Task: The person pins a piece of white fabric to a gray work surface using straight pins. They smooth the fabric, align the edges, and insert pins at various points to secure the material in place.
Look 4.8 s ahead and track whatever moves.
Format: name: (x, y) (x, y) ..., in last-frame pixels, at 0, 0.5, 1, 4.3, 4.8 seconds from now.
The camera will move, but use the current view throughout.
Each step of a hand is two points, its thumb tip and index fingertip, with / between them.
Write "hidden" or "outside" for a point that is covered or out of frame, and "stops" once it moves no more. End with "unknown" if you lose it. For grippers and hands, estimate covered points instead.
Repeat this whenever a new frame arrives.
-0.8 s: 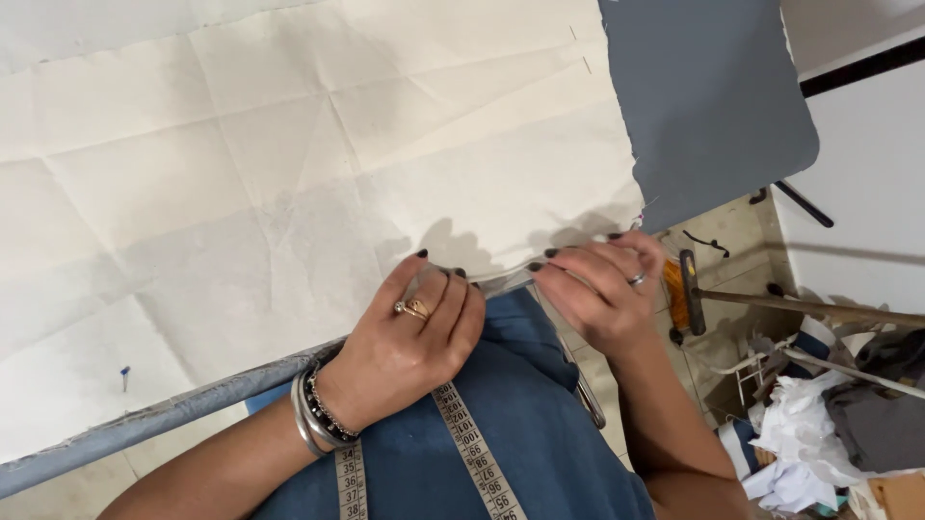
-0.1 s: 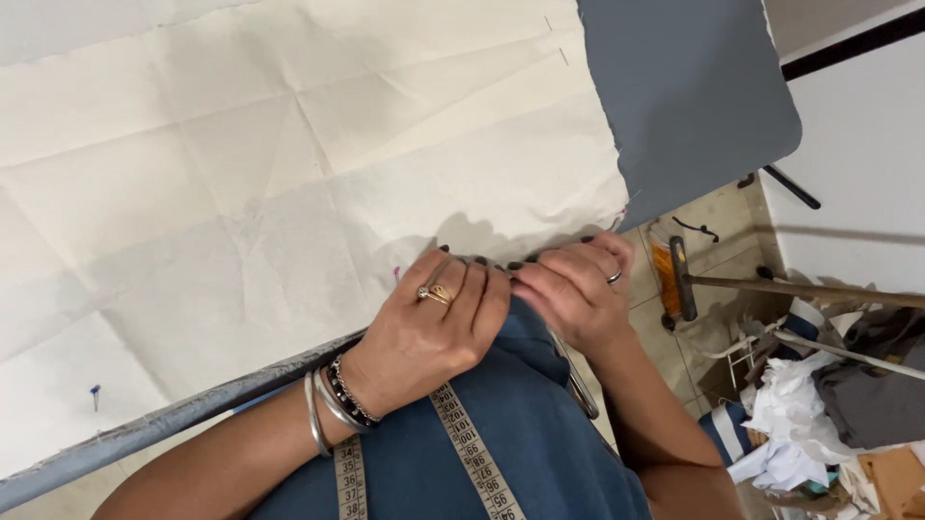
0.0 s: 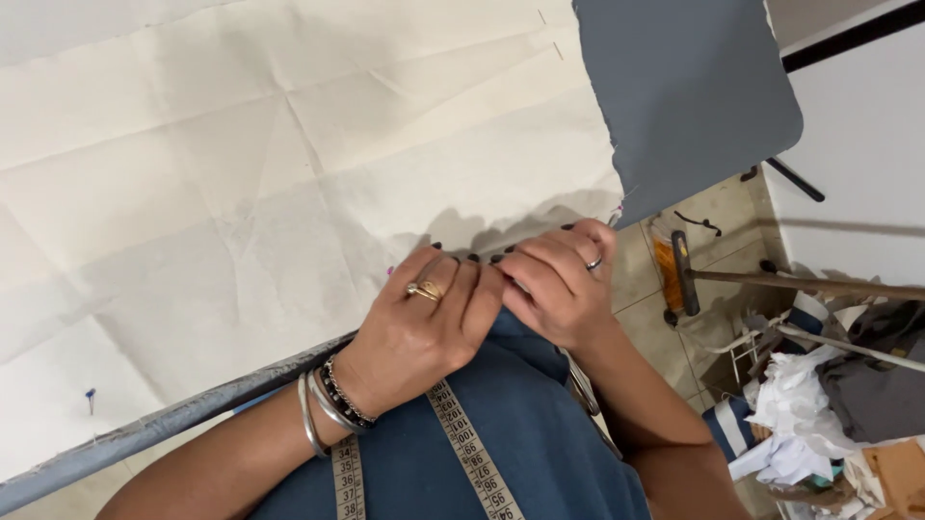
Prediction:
white pinned fabric piece: (238, 181) (249, 178) (254, 181) outside (66, 182)
left hand: (485, 279)/(489, 267) (487, 279)/(494, 272) (477, 291)/(491, 276) (67, 484)/(52, 454) outside
right hand: (491, 267)/(502, 262) (569, 253)/(569, 252) (576, 262)/(582, 257) unknown

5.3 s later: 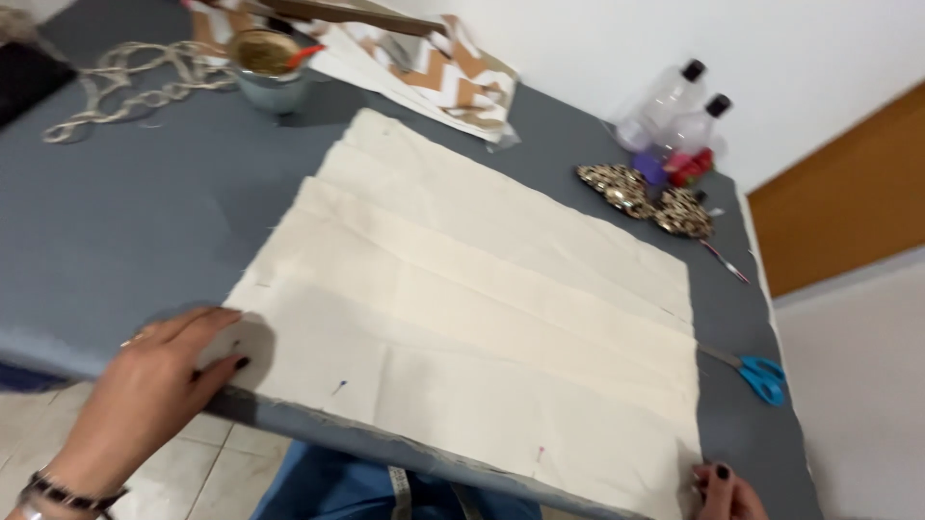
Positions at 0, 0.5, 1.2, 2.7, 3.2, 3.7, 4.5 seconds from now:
white pinned fabric piece: (470, 311) (469, 308) (465, 312) (471, 287) stops
small clear bag with pink item: (502, 139) (502, 139) (502, 139) (498, 131) (481, 106) (502, 109) (539, 114)
left hand: (230, 367)/(238, 315) (225, 370)/(234, 319) (225, 370)/(233, 322) (480, 132)/(476, 131) (449, 108)/(464, 106) (505, 135)/(510, 137) (518, 156)/(518, 158)

